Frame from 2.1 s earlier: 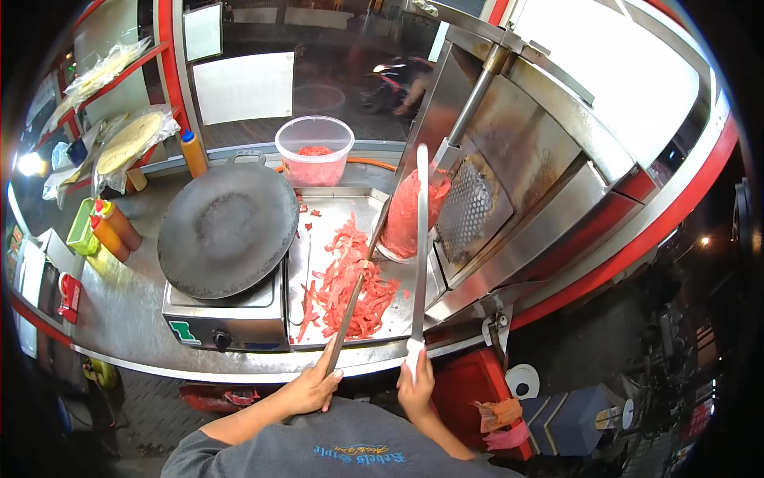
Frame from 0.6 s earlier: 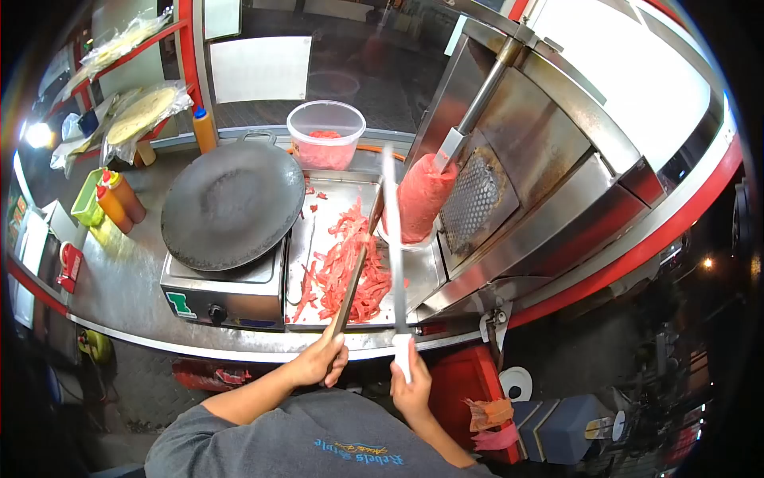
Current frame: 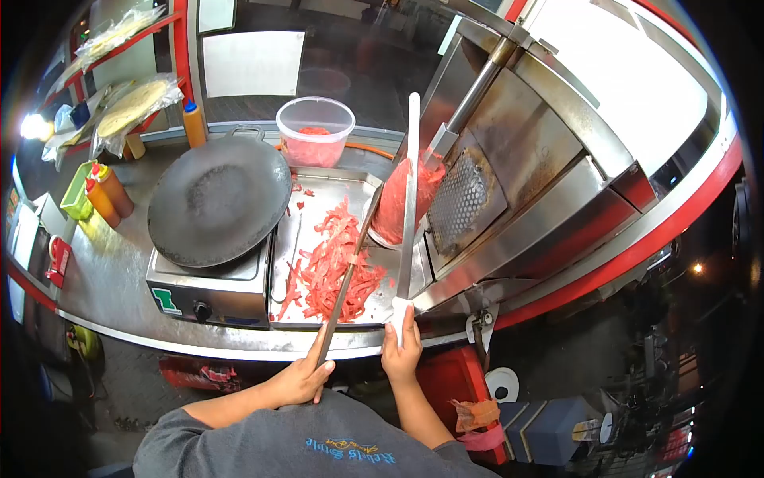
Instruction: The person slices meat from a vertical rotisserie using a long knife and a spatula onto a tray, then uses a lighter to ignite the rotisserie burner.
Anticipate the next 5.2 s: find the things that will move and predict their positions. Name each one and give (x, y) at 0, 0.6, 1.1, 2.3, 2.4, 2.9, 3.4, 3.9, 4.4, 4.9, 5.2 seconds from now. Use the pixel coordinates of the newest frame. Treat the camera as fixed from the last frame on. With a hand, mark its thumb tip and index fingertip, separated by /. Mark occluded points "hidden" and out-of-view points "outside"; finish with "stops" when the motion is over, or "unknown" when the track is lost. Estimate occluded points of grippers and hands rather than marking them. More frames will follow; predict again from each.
long knife with white handle: (408, 227) (391, 284) (412, 274) (379, 254) (376, 269) (410, 271) (401, 282) (390, 281) (382, 259) (406, 236) (395, 281)
left hand: (333, 368)/(324, 329) (344, 340)/(332, 303) (326, 366)/(317, 327) (338, 307)/(350, 328) (330, 310)/(341, 332) (322, 369)/(316, 329) (339, 353)/(326, 313) (347, 329)/(340, 297) (318, 347)/(323, 320) (321, 363)/(315, 327) (335, 353)/(325, 314)
right hand: (390, 329)/(408, 308) (386, 373)/(399, 354) (393, 363)/(409, 347) (381, 347)/(395, 316) (374, 367)/(385, 340) (389, 363)/(406, 346) (388, 371)/(404, 355) (387, 378)/(400, 357) (378, 360)/(393, 334) (390, 338)/(408, 318) (384, 369)/(400, 352)

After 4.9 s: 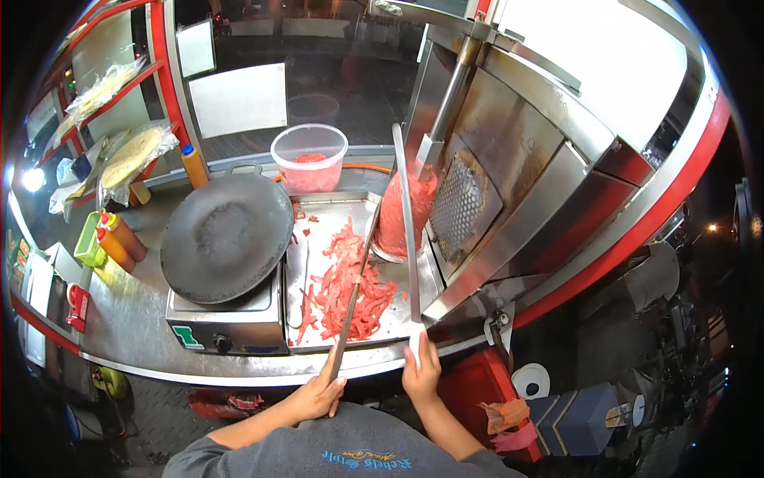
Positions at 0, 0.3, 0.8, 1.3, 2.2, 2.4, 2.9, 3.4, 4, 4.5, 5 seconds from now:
long knife with white handle: (411, 249) (407, 294) (401, 294) (389, 273) (403, 263) (405, 282) (385, 289) (424, 280) (402, 259) (386, 261) (414, 224)
left hand: (342, 382)/(333, 348) (353, 371)/(341, 335) (358, 340)/(351, 311) (334, 362)/(340, 344) (359, 368)/(343, 331) (360, 356)/(346, 322) (337, 331)/(341, 369) (337, 379)/(334, 347) (359, 363)/(344, 330) (360, 327)/(359, 305) (338, 382)/(333, 349)
right hand: (407, 350)/(422, 329) (406, 381)/(419, 363) (409, 390)/(420, 368) (398, 375)/(412, 348) (406, 362)/(418, 340) (408, 374)/(419, 353) (394, 385)/(407, 353) (411, 378)/(426, 358) (404, 355)/(416, 334) (396, 348)/(408, 317) (401, 335)/(417, 309)

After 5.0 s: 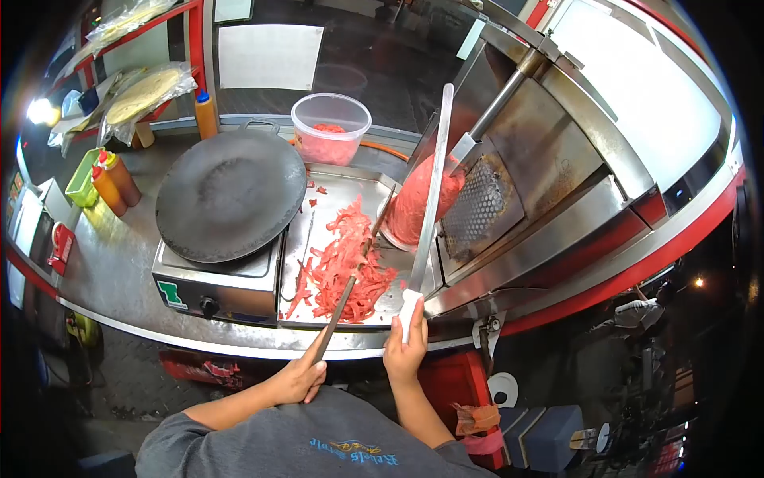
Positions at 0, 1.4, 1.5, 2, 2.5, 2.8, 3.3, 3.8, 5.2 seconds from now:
long knife with white handle: (430, 215) (389, 250) (382, 264) (421, 271) (412, 273) (405, 270) (398, 288) (422, 256) (402, 294)
dark wooden spatula: (352, 281) (366, 260) (362, 261) (357, 272) (365, 264) (364, 267) (366, 255) (353, 271) (365, 271)
left hand: (326, 364)/(325, 328) (348, 300)/(357, 339) (339, 301)/(340, 345) (330, 363)/(325, 326) (347, 347)/(336, 310) (352, 341)/(340, 304) (348, 305)/(366, 310) (324, 360)/(325, 326) (362, 324)/(356, 291)
right hand: (396, 325)/(418, 301) (381, 339)/(400, 307) (371, 367)/(386, 335) (396, 360)/(414, 343) (389, 367)/(407, 351) (389, 365)/(405, 345) (391, 385)/(409, 359) (393, 360)/(412, 342) (392, 388)/(406, 369)

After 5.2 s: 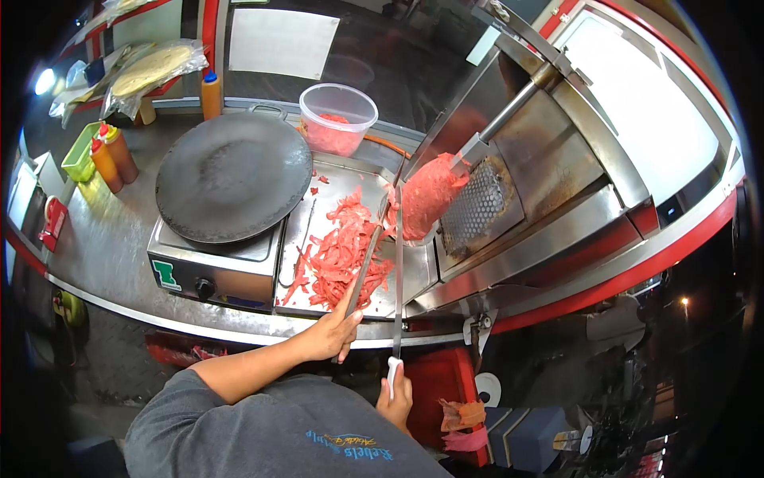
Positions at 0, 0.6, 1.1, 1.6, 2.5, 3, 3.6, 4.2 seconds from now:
long knife with white handle: (399, 287) (385, 287) (346, 305) (321, 322) (396, 319) (413, 387) (416, 399) (401, 313)
dark wooden spatula: (366, 261) (336, 259) (298, 268) (285, 270) (284, 273) (273, 274) (298, 271) (307, 249)
pile of sliced meat: (343, 257) (343, 257) (347, 272) (347, 273) (351, 273) (353, 272) (352, 271) (363, 269)
left hand: (361, 313)/(356, 281) (301, 326)/(308, 304) (231, 323)/(251, 276) (221, 318)/(235, 270) (198, 325)/(214, 286) (191, 307)/(216, 305) (243, 326)/(256, 286) (254, 312)/(256, 271)
right hand: (384, 380)/(400, 361) (381, 383)/(401, 360) (365, 396)/(376, 366) (346, 419)/(358, 392) (390, 405)/(408, 383) (430, 467)/(431, 446) (436, 469)/(436, 448) (393, 347)/(398, 326)

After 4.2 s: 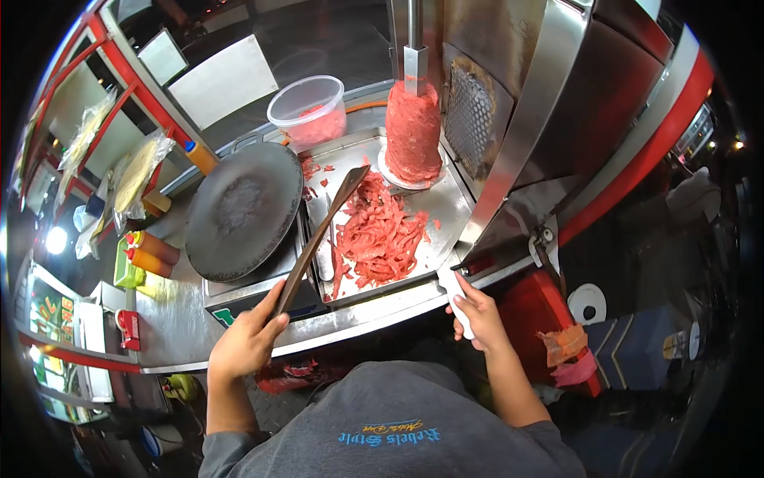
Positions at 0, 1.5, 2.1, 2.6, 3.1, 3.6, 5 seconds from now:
dark wooden spatula: (314, 243) (306, 301) (317, 299) (340, 288) (326, 283) (330, 322) (331, 251)
pile of sliced meat: (378, 235) (381, 243) (384, 238) (396, 234) (398, 235) (397, 229) (389, 227)
left hand: (287, 319)/(280, 282) (262, 399)/(256, 346) (266, 377)/(265, 332) (304, 361)/(302, 321) (291, 363)/(286, 323) (260, 398)/(269, 360) (333, 324)/(314, 288)
right hand: (454, 299)/(454, 274) (488, 267)/(482, 258) (486, 272)/(479, 259) (487, 279)/(481, 265) (486, 278)/(482, 263) (486, 276)/(482, 262) (487, 275)/(487, 257)

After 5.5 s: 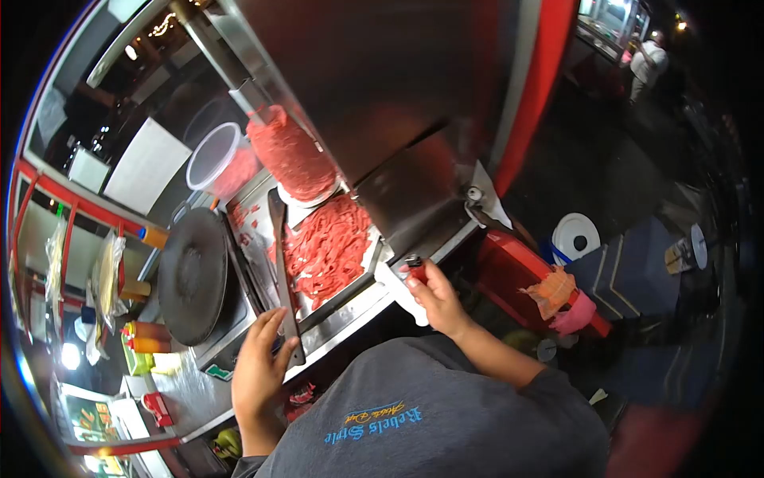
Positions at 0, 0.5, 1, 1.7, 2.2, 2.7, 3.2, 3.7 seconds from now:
dark wooden spatula: (283, 275) (275, 255) stops
red and black lighter: (417, 270) (333, 239) (345, 197) (352, 182) (351, 183) (351, 182) (351, 183) (345, 183)
left hand: (296, 340)/(284, 310) (487, 243)/(502, 221) (474, 222)/(471, 204) (486, 202)/(481, 190) (497, 193)/(496, 189) stops
right hand: (409, 278)/(401, 267) (326, 253)/(325, 239) (361, 170)/(347, 195) (372, 163)/(351, 165) (367, 162)/(350, 167) (367, 160)/(349, 165) (367, 161)/(353, 173) (362, 161)/(347, 173)

